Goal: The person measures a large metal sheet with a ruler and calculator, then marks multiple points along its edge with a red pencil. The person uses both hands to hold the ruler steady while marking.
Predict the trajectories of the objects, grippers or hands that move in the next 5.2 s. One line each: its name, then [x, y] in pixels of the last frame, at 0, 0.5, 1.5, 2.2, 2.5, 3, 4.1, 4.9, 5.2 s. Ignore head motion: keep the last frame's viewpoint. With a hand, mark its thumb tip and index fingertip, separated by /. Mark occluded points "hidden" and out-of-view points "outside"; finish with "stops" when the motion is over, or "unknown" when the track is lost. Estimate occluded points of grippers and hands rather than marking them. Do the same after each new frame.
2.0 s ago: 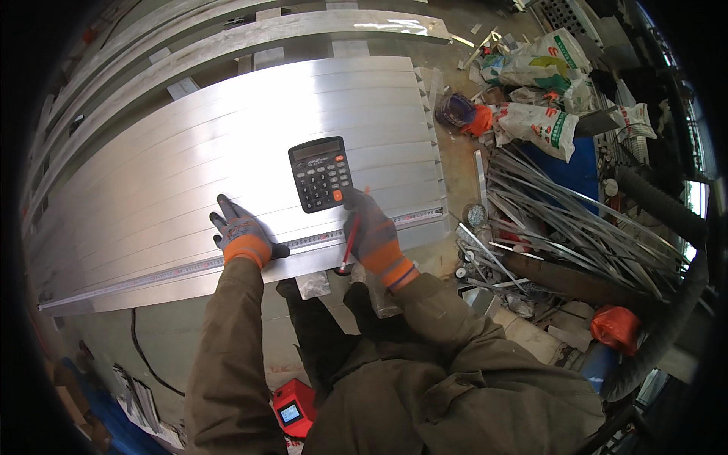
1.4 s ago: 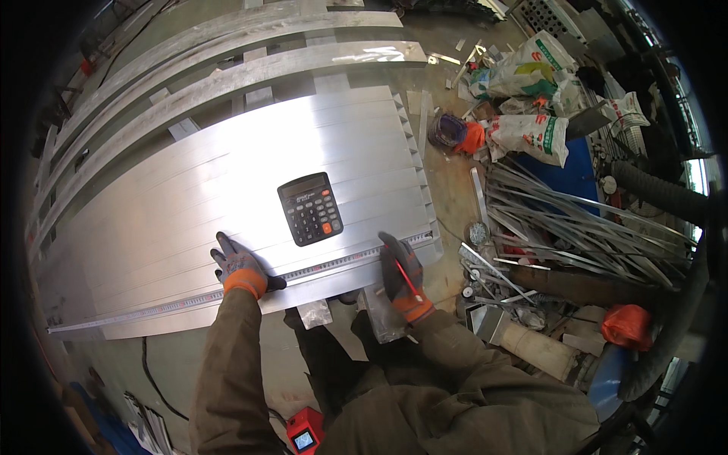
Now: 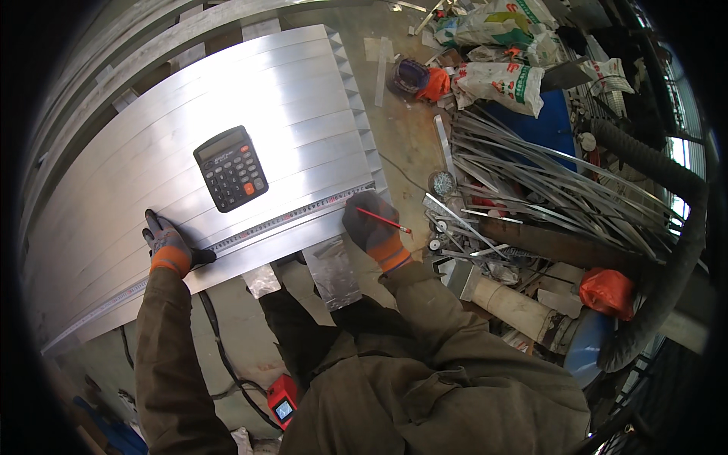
red pencil: [381, 218] [378, 215] [376, 216] [376, 213] [380, 211] [341, 238] [238, 215] [249, 222] [250, 213]
right hand: [349, 206]/[352, 204] [346, 206]/[350, 203] [346, 207]/[348, 204] [346, 206]/[348, 205] [349, 211]/[352, 211] [318, 212]/[311, 195] [237, 204]/[228, 186] [243, 208]/[236, 194] [243, 197]/[234, 181]

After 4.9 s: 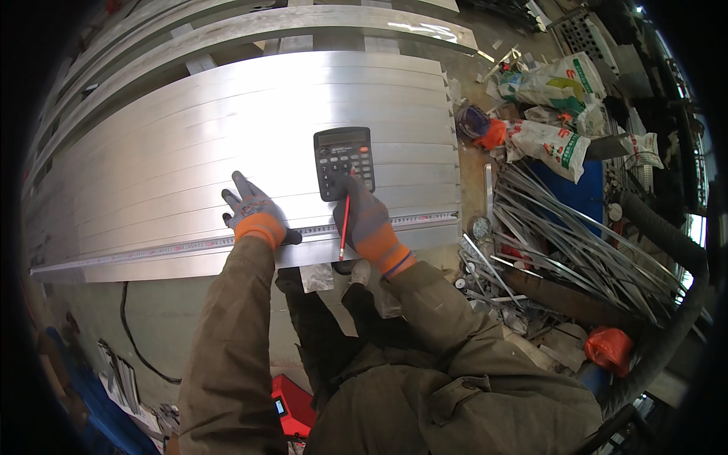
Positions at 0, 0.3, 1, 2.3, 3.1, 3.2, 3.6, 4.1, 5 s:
red pencil: [346, 216] [347, 209] [387, 225] [429, 260] [431, 253] [427, 251] stops
right hand: [343, 202]/[341, 187] [343, 192]/[340, 175] [382, 209]/[379, 193] [410, 242]/[412, 232] [406, 234]/[407, 227] [404, 232]/[404, 228] [402, 231]/[403, 230] stops

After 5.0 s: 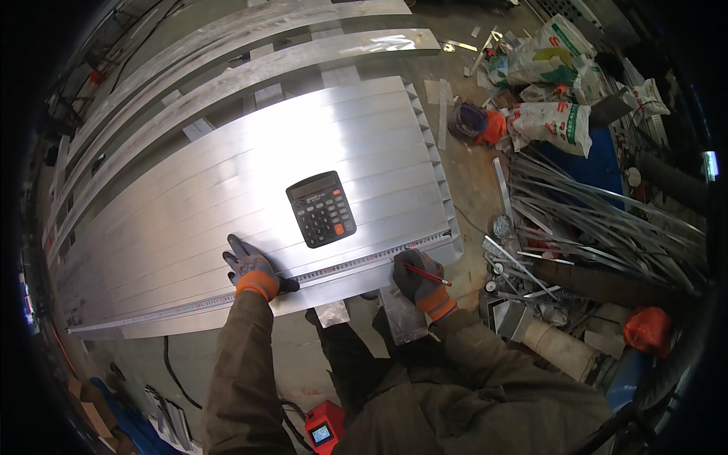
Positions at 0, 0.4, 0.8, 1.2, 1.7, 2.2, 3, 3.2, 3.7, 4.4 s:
red pencil: [423, 273] [423, 273] [423, 273] [422, 273] [421, 274] [422, 274] [416, 275] [385, 263] [391, 293] [395, 298]
right hand: [398, 262]/[398, 261] [396, 262]/[397, 260] [394, 262]/[396, 261] [394, 262]/[396, 262] [394, 263]/[395, 263] [395, 264]/[397, 265] [395, 255]/[393, 248] [373, 245]/[362, 230] [364, 273]/[358, 255] [366, 283]/[368, 279]

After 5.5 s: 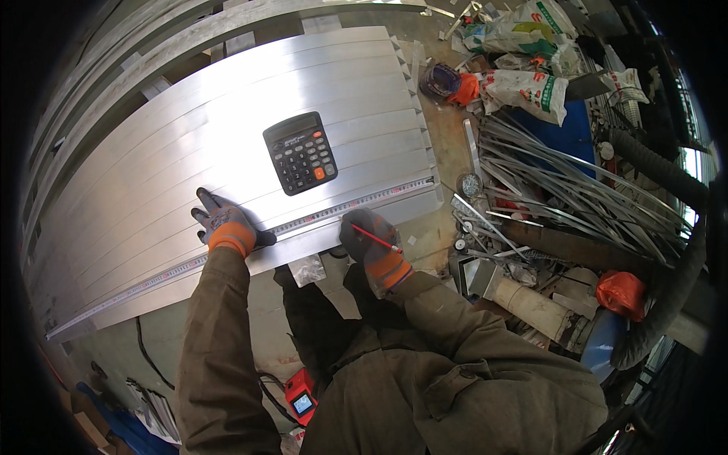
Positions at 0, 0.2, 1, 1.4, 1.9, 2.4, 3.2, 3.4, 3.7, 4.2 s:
red pencil: [372, 237] [372, 236] [370, 233] [369, 232] [369, 231] [369, 228] [350, 218] [369, 242] [363, 264] [351, 255]
left hand: [272, 240]/[207, 193] [270, 239]/[206, 194] [270, 240]/[206, 194] [259, 238]/[206, 193] [269, 241]/[207, 194] [270, 240]/[206, 194] [272, 242]/[206, 195] [273, 242]/[206, 194] [268, 245]/[207, 195] [197, 268]/[148, 225]
right hand: [345, 223]/[347, 221] [344, 222]/[345, 221] [344, 221]/[346, 221] [343, 222]/[347, 222] [343, 223]/[347, 223] [344, 223]/[348, 222] [341, 192]/[337, 170] [344, 219]/[341, 197] [338, 252]/[335, 237] [328, 241]/[330, 234]

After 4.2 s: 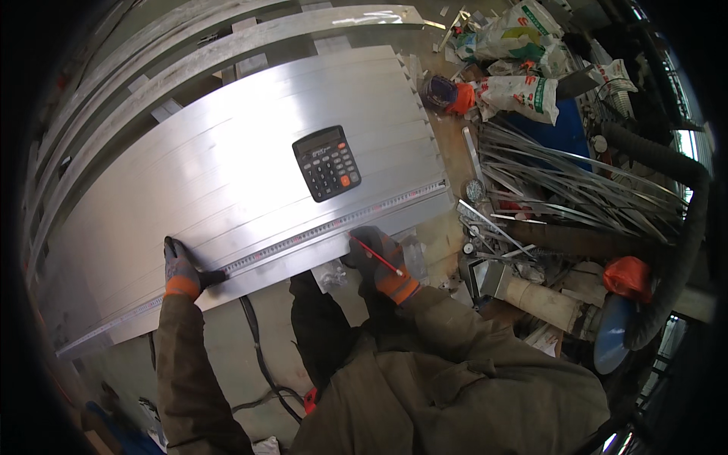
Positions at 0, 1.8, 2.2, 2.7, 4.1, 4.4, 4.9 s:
red pencil: [375, 255] [364, 246] [362, 245] [364, 243] [380, 232] [360, 254] [353, 258]
right hand: [354, 243]/[355, 237] [339, 237]/[343, 237] [338, 237]/[344, 237] [338, 237]/[343, 237] [360, 213]/[356, 194] [341, 239]/[339, 227] [328, 247]/[330, 239]

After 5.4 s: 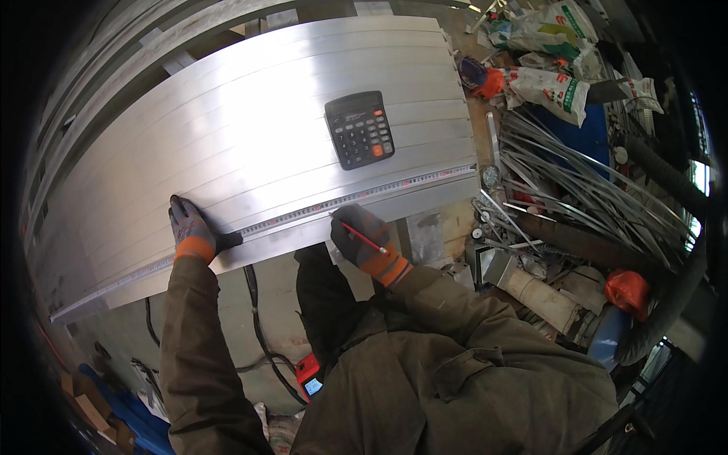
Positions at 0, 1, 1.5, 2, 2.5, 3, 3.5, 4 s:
red pencil: [359, 235] [352, 233] [351, 232] [351, 232] [354, 230] [388, 231] [405, 173] [400, 104]
right hand: [336, 222]/[338, 217] [328, 223]/[330, 218] [327, 221]/[330, 218] [330, 223]/[331, 220] [327, 221]/[331, 217] [373, 197]/[369, 188] [400, 153]/[399, 139] [388, 89]/[374, 87]

